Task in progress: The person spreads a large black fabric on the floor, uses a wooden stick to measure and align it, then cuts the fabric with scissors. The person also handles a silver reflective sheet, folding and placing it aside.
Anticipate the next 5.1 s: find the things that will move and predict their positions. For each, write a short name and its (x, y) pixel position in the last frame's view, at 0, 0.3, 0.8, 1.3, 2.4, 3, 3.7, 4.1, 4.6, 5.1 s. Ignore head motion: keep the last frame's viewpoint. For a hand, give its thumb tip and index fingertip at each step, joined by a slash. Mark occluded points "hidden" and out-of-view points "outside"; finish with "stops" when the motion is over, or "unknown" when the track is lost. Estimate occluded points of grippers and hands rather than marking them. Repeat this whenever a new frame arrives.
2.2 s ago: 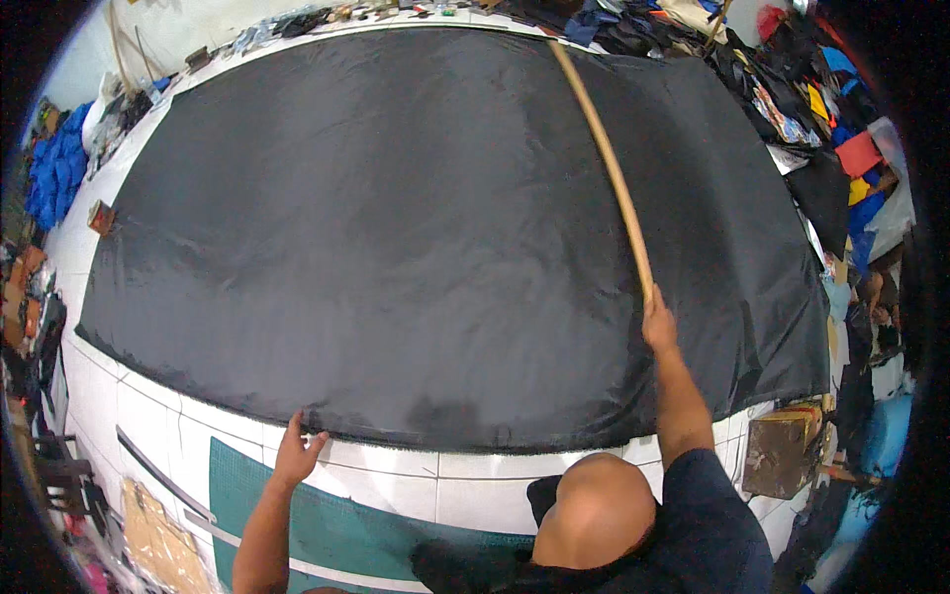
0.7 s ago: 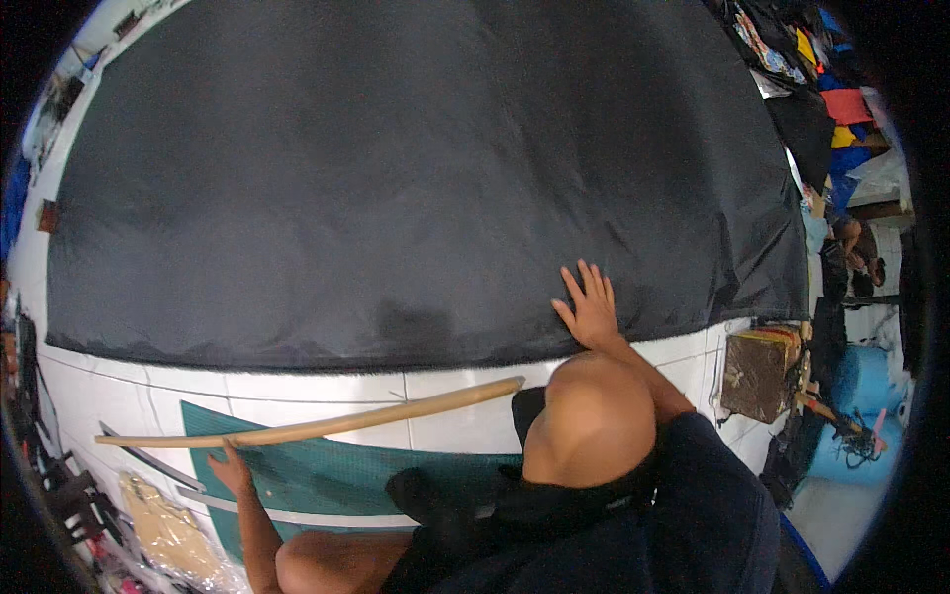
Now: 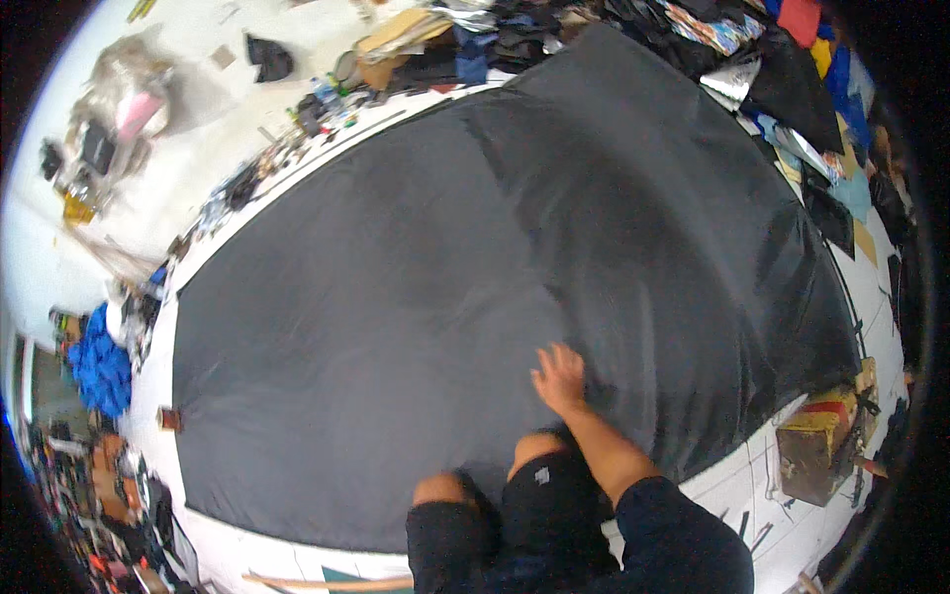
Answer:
black scissors: hidden hidden hidden hidden hidden hidden hidden (697, 534) (694, 549) (676, 546)
left hand: (344, 581)/(334, 577) (389, 274)/(373, 263) (443, 208)/(422, 200) (447, 216)/(426, 209) (448, 218)/(427, 211) (443, 205)/(421, 200) (334, 546)/(327, 543) (318, 493)/(314, 483) (553, 489)/(555, 470) (587, 522)/(593, 502)
right hand: (538, 370)/(544, 348) (505, 324)/(514, 300) (510, 344)/(522, 326) (491, 154)/(491, 150) (466, 185)/(470, 171) (493, 322)/(513, 303) (599, 388)/(605, 370) (690, 530)/(703, 528) (676, 561)/(684, 561) outside

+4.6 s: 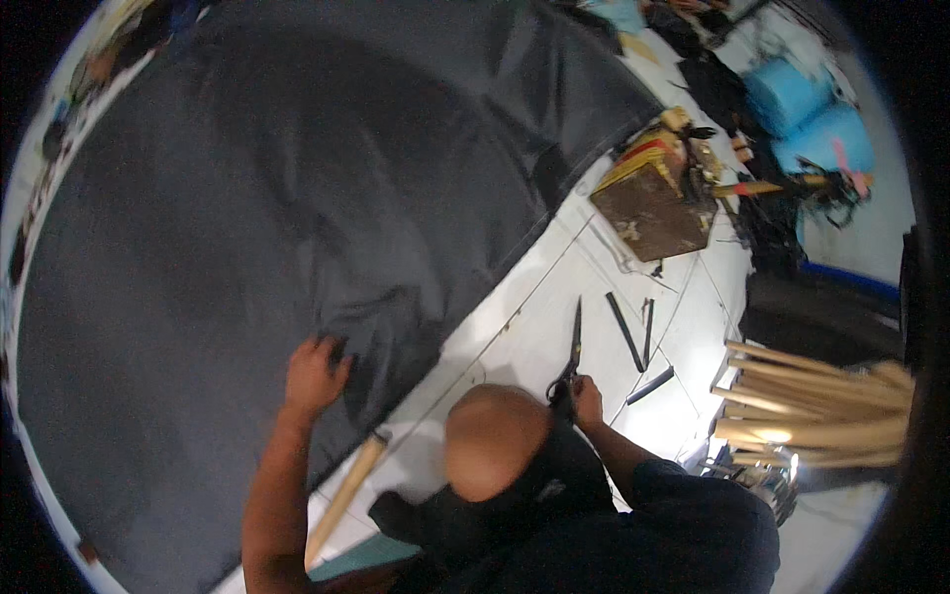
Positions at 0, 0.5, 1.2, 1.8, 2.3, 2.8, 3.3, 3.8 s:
black scissors: (573, 364) (537, 356) (467, 381) (450, 379) (437, 368) (428, 345) (413, 327) (387, 301)
large black fabric: (282, 208) (282, 208) (319, 285) (312, 297) (302, 279) (297, 268) (295, 262) (284, 265)
left hand: (342, 362)/(332, 339) (414, 386)/(404, 359) (430, 378)/(420, 354) (432, 384)/(422, 357) (439, 389)/(426, 356) (443, 391)/(426, 358) (444, 394)/(427, 361) (455, 390)/(428, 354)
right hand: (561, 385)/(572, 383) (519, 469)/(523, 446) (523, 489)/(506, 461) (514, 490)/(512, 482) (506, 458)/(504, 411) (436, 372)/(453, 376) (417, 353)/(442, 358) (392, 325)/(416, 332)

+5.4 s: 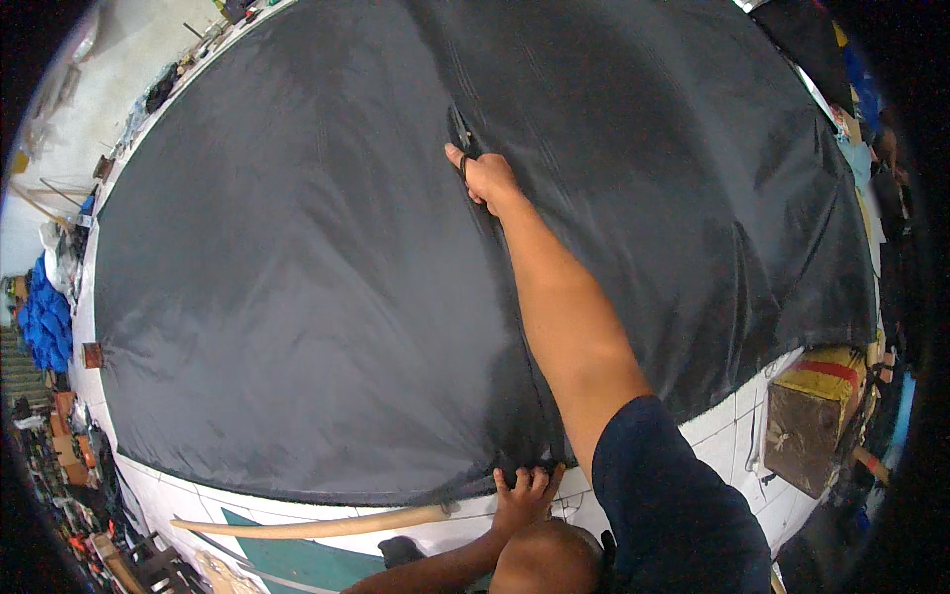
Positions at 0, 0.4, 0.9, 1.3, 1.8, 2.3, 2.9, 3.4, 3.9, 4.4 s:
black scissors: (466, 143) (451, 131) (454, 115) (444, 88) (420, 29) (421, 20) (407, 3) outside outside (524, 39)
large black fabric: (416, 245) (249, 227) stops
left hand: (546, 504)/(560, 468) (489, 243)/(443, 207) (497, 256)/(454, 219) (502, 275)/(459, 237) (506, 277)/(466, 247) (455, 175)/(419, 147) (412, 69)/(388, 56) (419, 74)/(393, 62) (422, 78)/(399, 70) (420, 72)/(395, 61)
right hand: (447, 151)/(470, 182) (439, 152)/(463, 182) (453, 165)/(473, 190) (448, 146)/(464, 171) (421, 68)/(442, 87) (418, 54)/(436, 72) (411, 41)/(425, 62) (398, 2)/(413, 14) outside (525, 81)/(548, 81)

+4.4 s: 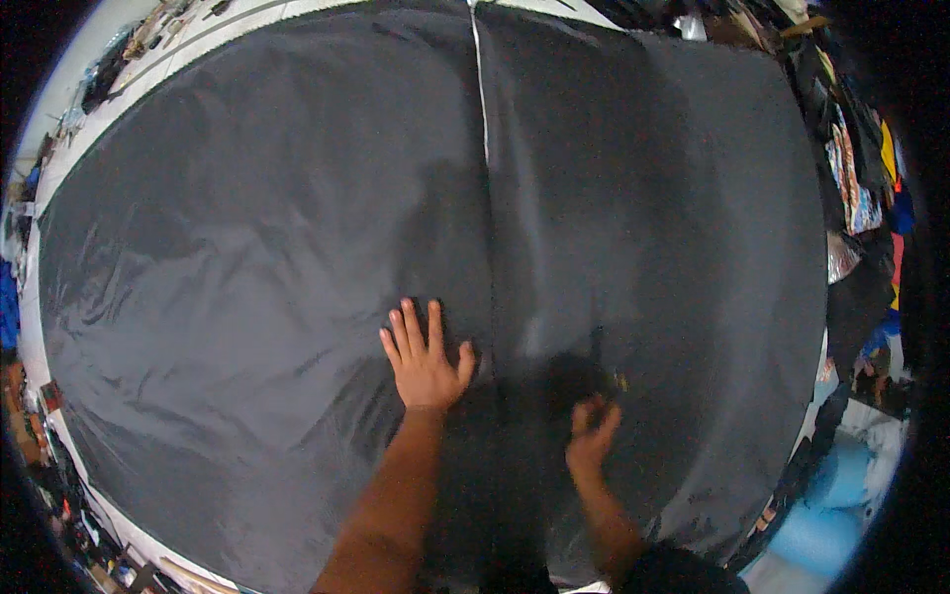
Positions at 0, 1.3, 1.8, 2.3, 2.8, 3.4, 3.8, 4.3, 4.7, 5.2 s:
black scissors: (609, 383) (585, 586) outside stops
black fabric piece with silver backing: (653, 267) (653, 267) (650, 507) (719, 522) (832, 441) (861, 360) (869, 379) (871, 355) (857, 263) hidden
left hand: (464, 343)/(432, 304) outside outside outside outside outside outside unknown
right hand: (576, 408)/(598, 397) (564, 583)/(571, 580) (541, 572)/(554, 567) (772, 551)/(769, 542) unknown

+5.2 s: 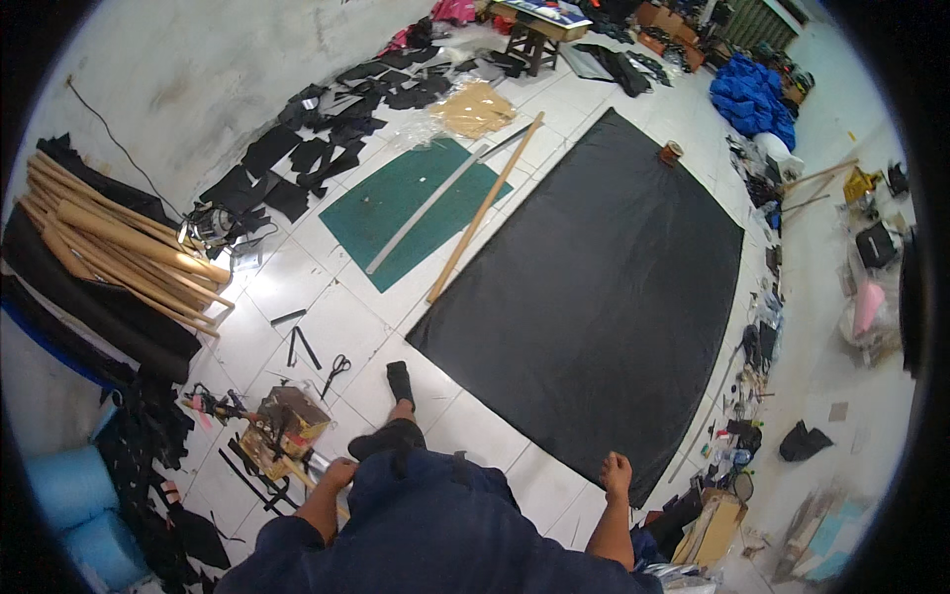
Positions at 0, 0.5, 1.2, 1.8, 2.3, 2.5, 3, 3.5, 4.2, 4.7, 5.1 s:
left hand: (357, 463)/(350, 464) (276, 309)/(274, 314) (339, 191)/(336, 200) (386, 116)/(383, 123) (462, 96)/(455, 101) (452, 108)/(444, 113) (457, 103)/(450, 108) (474, 90)/(466, 95) (484, 59)/(480, 65) (497, 66)/(493, 69) (581, 39)/(576, 43)
right hand: (609, 456)/(608, 457) (500, 388)/(504, 396) (534, 131)/(536, 141) (526, 219)/(525, 229) (590, 217)/(588, 225) (590, 170)/(588, 179) (590, 213)/(588, 220) (587, 188)/(585, 196) (600, 138)/(601, 146) (606, 139)/(606, 144) (649, 99)/(649, 105)

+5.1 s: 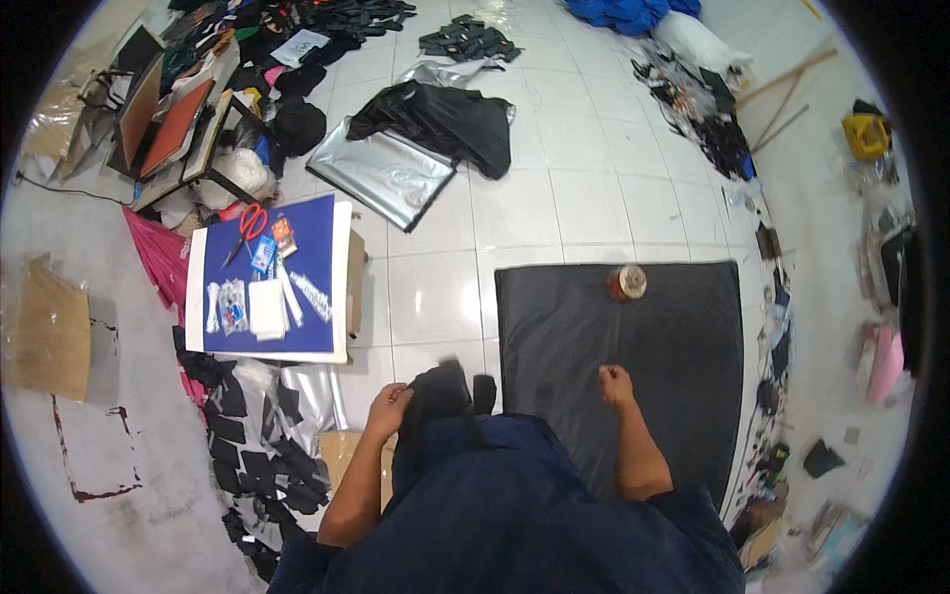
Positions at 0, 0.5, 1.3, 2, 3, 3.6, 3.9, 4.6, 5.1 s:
silver reflective sheet: (382, 174) (382, 174) (387, 172) (375, 156) (493, 174) (758, 148) (814, 216) (863, 187) (877, 154)
left hand: (413, 393)/(408, 388) (412, 215)/(407, 221) (519, 218)/(525, 233) (524, 183)/(535, 195) (602, 61)/(611, 136) unknown
right hand: (604, 371)/(606, 376) (515, 223)/(521, 231) (455, 192)/(465, 181) (428, 162)/(432, 166) outside unknown

